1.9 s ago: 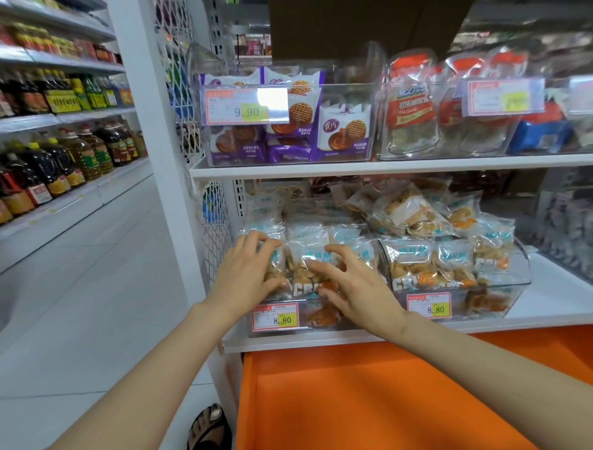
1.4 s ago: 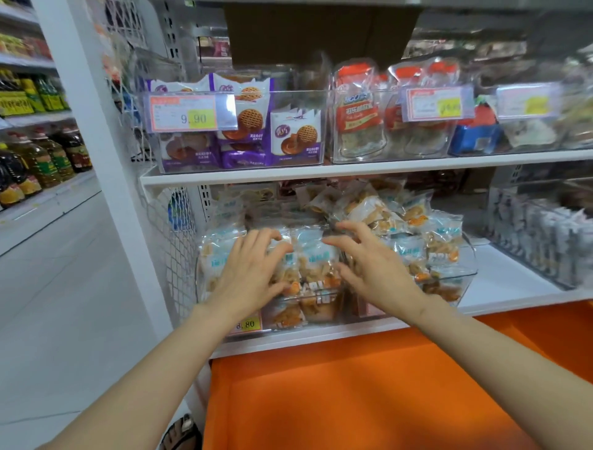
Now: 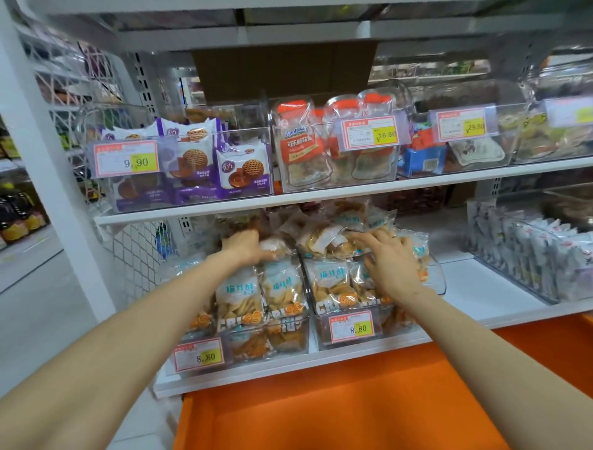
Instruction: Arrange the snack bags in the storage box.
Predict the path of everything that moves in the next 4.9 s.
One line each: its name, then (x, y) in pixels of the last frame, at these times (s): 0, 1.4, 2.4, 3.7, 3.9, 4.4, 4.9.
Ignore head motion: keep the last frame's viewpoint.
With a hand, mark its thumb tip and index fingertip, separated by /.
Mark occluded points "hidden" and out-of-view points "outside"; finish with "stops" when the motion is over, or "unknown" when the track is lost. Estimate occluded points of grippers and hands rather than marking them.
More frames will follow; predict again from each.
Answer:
clear snack bag with teal lettering: (328, 239) (303, 231) (283, 244) stops
clear snack bag with teal lettering: (416, 252) (416, 252) (416, 252) (426, 237) (413, 264) (407, 258) (404, 250)
left hand: (281, 255)/(259, 241) (261, 224)/(251, 233) (345, 269)/(345, 249) (382, 297)/(390, 277) (392, 302)/(403, 278) (383, 304)/(392, 294) (387, 299)/(395, 281)
right hand: (368, 253)/(352, 231) (315, 243)/(318, 241) (430, 257)/(433, 241) (446, 241)/(446, 244) (432, 267)/(435, 262) (408, 286)/(407, 259) (396, 273)/(412, 253)

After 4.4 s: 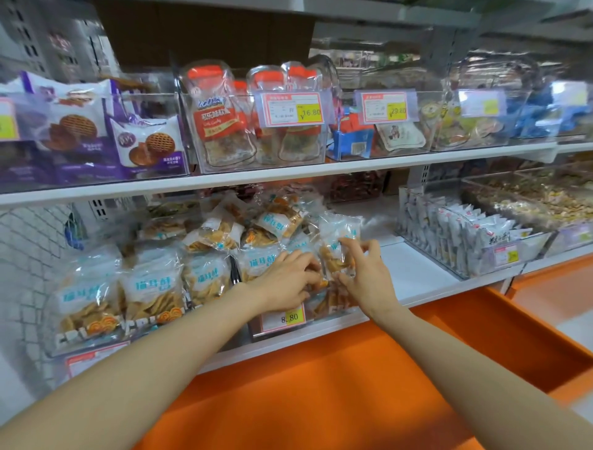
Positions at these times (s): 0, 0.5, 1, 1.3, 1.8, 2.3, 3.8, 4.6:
clear snack bag with teal lettering: (339, 243) (336, 235) (340, 235) (340, 234) (335, 238) (331, 243) (338, 229) (338, 229)
clear snack bag with teal lettering: (279, 220) (279, 220) (279, 220) (279, 220) (279, 220) (279, 220) (340, 257) (336, 261)
left hand: (315, 291)/(324, 280) (318, 286)/(327, 266) (328, 259)/(336, 247) (322, 282)/(347, 265) (336, 287)/(337, 272) (320, 299)/(334, 278) (315, 267)/(295, 237) (303, 242)/(281, 235)
right hand: (339, 271)/(339, 244) (329, 259)/(344, 238) (347, 255)/(331, 233) (340, 215)/(337, 206) (348, 251)/(319, 223) (342, 247)/(318, 217) (341, 273)/(350, 252) (334, 274)/(341, 252)

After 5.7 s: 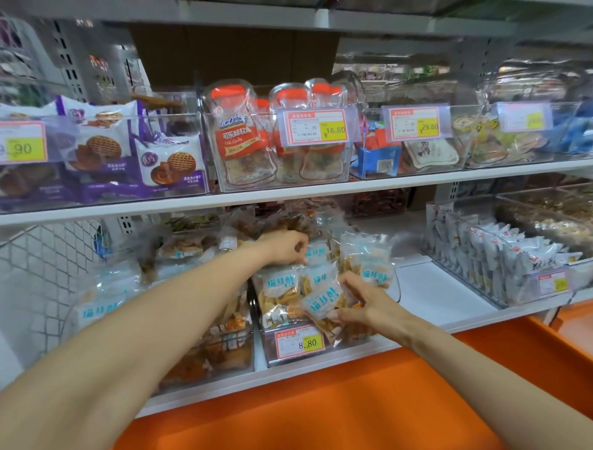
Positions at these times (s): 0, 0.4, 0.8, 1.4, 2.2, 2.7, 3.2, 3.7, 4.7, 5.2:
clear snack bag with teal lettering: (328, 304) (330, 313) (319, 293) (336, 277) (326, 288) stops
left hand: (307, 261)/(302, 256) (303, 261)/(302, 258) (319, 247)/(300, 249) (315, 275)/(302, 244) (320, 296)/(318, 265) (344, 285)/(333, 248) (367, 264)/(355, 239) (338, 233)/(332, 228) (341, 235)/(337, 221) (310, 219)/(304, 198)
right hand: (327, 313)/(330, 293) (330, 321)/(335, 298) (321, 303)/(322, 285) (330, 290)/(346, 269) (358, 273)/(366, 262) (370, 286)/(367, 255) (368, 274)/(362, 233) (368, 279)/(351, 242) (359, 271)/(350, 230) (371, 273)/(354, 229)

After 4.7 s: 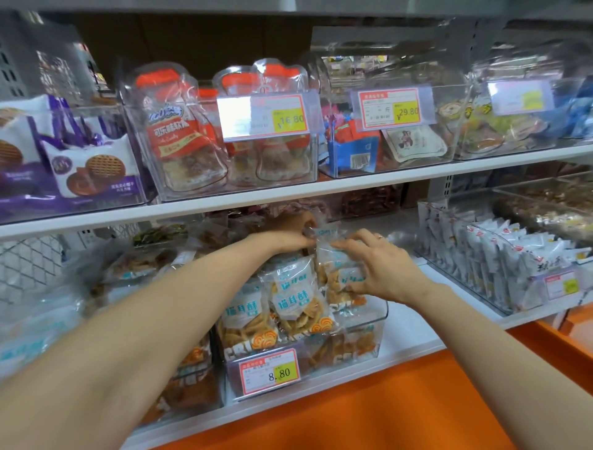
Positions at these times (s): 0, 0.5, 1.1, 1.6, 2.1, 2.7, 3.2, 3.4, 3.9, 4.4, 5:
clear snack bag with teal lettering: (183, 257) (183, 257) (183, 257) (183, 257) (183, 257) (183, 257) (206, 260) (211, 258) (298, 342) (299, 308) (257, 308)
clear snack bag with teal lettering: hidden (284, 223) (308, 233) (361, 270) (354, 298) (339, 292) (338, 308) (305, 314) stops
left hand: (320, 241)/(317, 226) (285, 225)/(279, 201) (287, 232)/(286, 236) (332, 320)/(328, 299) (327, 337)/(330, 316) (300, 301)/(302, 278) (213, 266)/(176, 236) (220, 265)/(186, 231) (272, 336)/(290, 321) (254, 313)/(244, 279) (236, 305)/(234, 268)
right hand: (341, 283)/(329, 236) (355, 283)/(334, 234) (365, 222)/(359, 238) (369, 291)/(379, 275) (362, 296)/(380, 303) (369, 311)/(349, 289) (361, 297)/(353, 278) (335, 297)/(313, 272) (292, 364)/(292, 315) (292, 331)/(295, 291) (261, 323)/(253, 286)

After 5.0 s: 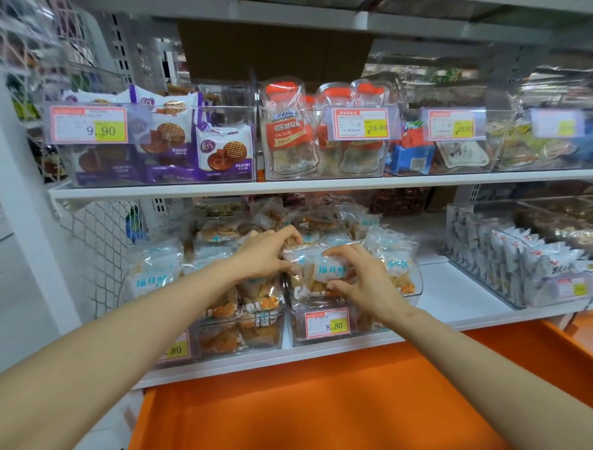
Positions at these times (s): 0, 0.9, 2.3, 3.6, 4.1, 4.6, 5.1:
clear snack bag with teal lettering: (323, 272) (308, 284) (322, 290) stops
clear snack bag with teal lettering: (317, 221) (317, 221) (334, 217) (405, 217) (343, 210) (347, 212) (339, 213)
left hand: (305, 268)/(301, 241) (316, 282)/(309, 257) (318, 261)/(316, 243) (359, 276)/(364, 239) (328, 242)/(333, 237) (333, 243)/(328, 240) (329, 233)/(329, 239)
right hand: (327, 283)/(322, 254) (299, 287)/(303, 260) (357, 210)/(351, 204) (404, 227)/(407, 215) (347, 218)/(348, 196) (356, 215)/(350, 207) (344, 230)/(340, 220)

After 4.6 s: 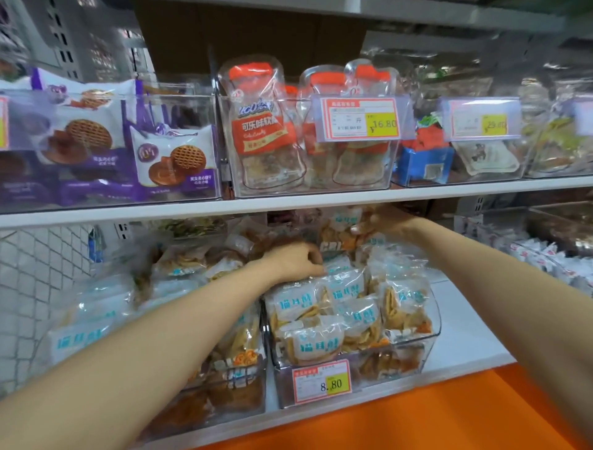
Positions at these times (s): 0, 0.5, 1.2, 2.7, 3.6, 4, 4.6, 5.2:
clear snack bag with teal lettering: (313, 341) (313, 341) (313, 341) (313, 341) (313, 341) (314, 335) (316, 327) (298, 319)
clear snack bag with teal lettering: (344, 229) (333, 230) (330, 236) (448, 237) (425, 309) (417, 308) (415, 311) (422, 306)
left hand: (327, 268)/(321, 264) (322, 256)/(323, 264) (324, 261)/(323, 261) (315, 248)/(315, 244) (342, 285)/(332, 265) (421, 370)/(392, 297) (328, 343)/(319, 302) (321, 222)/(311, 220)
right hand: (354, 233)/(346, 222) (341, 251)/(335, 237) (342, 254)/(337, 252) (448, 237)/(448, 234) (419, 337)/(416, 303) (405, 329)/(413, 297) (409, 326)/(416, 301) (406, 319)/(420, 302)

